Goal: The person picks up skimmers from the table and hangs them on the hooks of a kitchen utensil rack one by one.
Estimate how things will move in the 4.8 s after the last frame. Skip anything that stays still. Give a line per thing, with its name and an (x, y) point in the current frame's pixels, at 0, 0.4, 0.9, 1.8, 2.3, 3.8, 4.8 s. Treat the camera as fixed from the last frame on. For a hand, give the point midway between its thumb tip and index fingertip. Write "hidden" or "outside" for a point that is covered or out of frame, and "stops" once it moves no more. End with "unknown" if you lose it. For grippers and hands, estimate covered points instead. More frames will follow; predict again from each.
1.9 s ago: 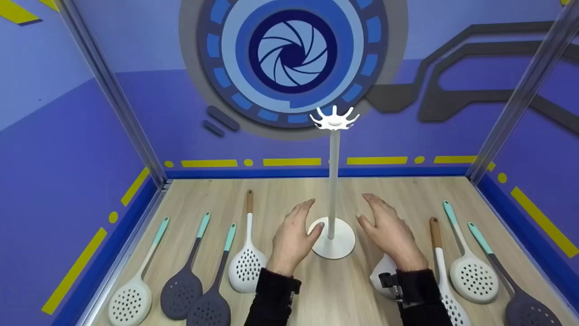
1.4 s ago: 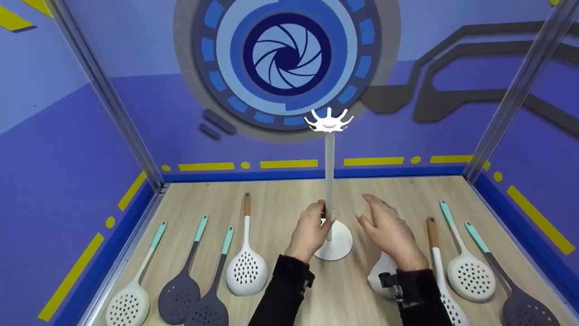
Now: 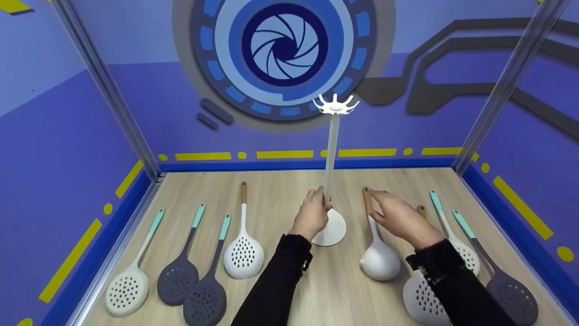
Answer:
white ladle with wooden handle: (377, 244) (377, 244) (377, 243) (379, 242) (378, 243) (392, 225) (391, 206)
right hand: (371, 204) (372, 215) (374, 221) (381, 228) (377, 227) (373, 201) (370, 175)

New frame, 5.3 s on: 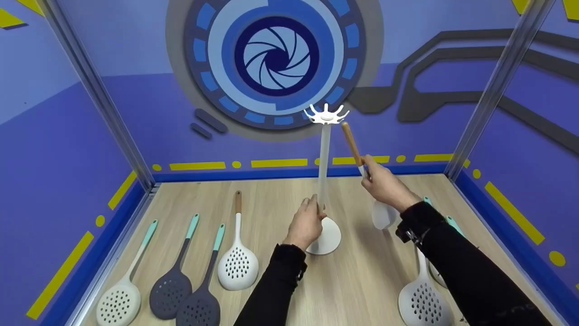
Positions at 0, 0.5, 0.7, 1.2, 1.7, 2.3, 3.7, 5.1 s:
white ladle with wooden handle: (377, 203) (371, 195) (370, 192) (365, 183) (360, 178) (357, 173) (342, 178) (330, 182)
right hand: (362, 174) (360, 167) (358, 164) (353, 158) (349, 154) (345, 154) (337, 159) (332, 167)

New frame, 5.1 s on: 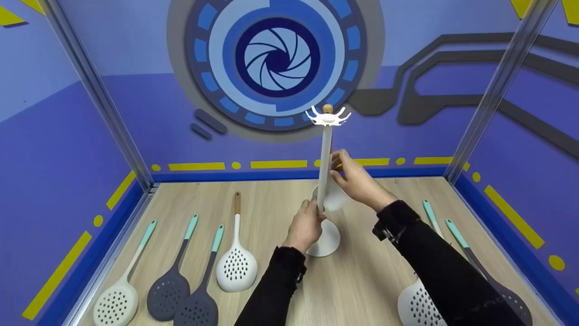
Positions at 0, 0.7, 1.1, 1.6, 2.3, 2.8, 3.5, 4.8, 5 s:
right hand: (332, 169) (347, 178) (358, 187) (370, 194) (387, 203) (401, 210) (411, 223) (413, 242) (411, 245)

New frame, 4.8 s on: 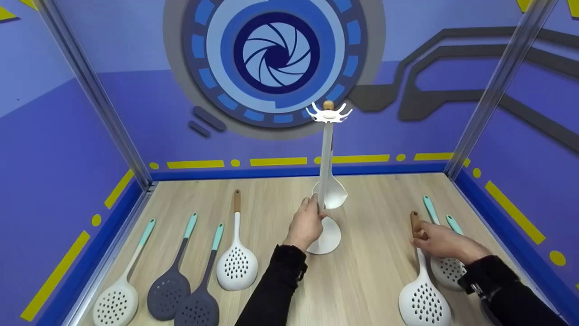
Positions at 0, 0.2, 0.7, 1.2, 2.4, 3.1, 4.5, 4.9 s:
white skimmer with wooden handle: (422, 270) (421, 269) (415, 269) (412, 268) (408, 262) (407, 250) (407, 222) (404, 210)
right hand: (414, 239) (412, 242) (403, 247) (402, 251) (397, 238) (393, 226) (397, 205) (397, 197)

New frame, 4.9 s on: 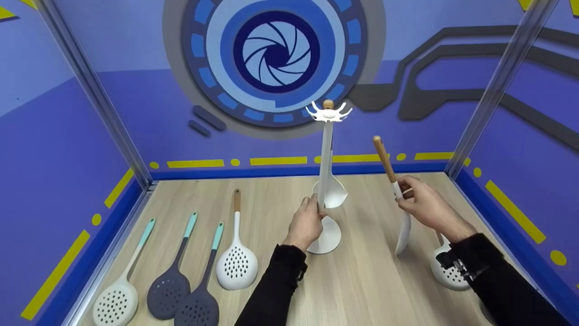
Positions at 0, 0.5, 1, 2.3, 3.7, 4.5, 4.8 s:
white skimmer with wooden handle: (404, 209) (398, 195) (392, 184) (385, 170) (376, 165) (373, 167) (371, 169)
right hand: (397, 196) (393, 185) (389, 173) (380, 159) (369, 153) (366, 155) (364, 157)

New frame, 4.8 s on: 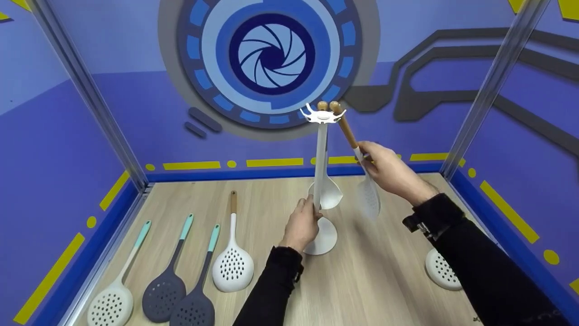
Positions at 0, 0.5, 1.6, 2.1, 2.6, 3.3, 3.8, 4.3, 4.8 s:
white skimmer with wooden handle: (365, 170) (361, 172) (353, 175) (352, 175) (350, 174) (340, 173) stops
right hand: (359, 158) (355, 160) (350, 164) (351, 166) (352, 168) (364, 176) (375, 182) (393, 188) (414, 196)

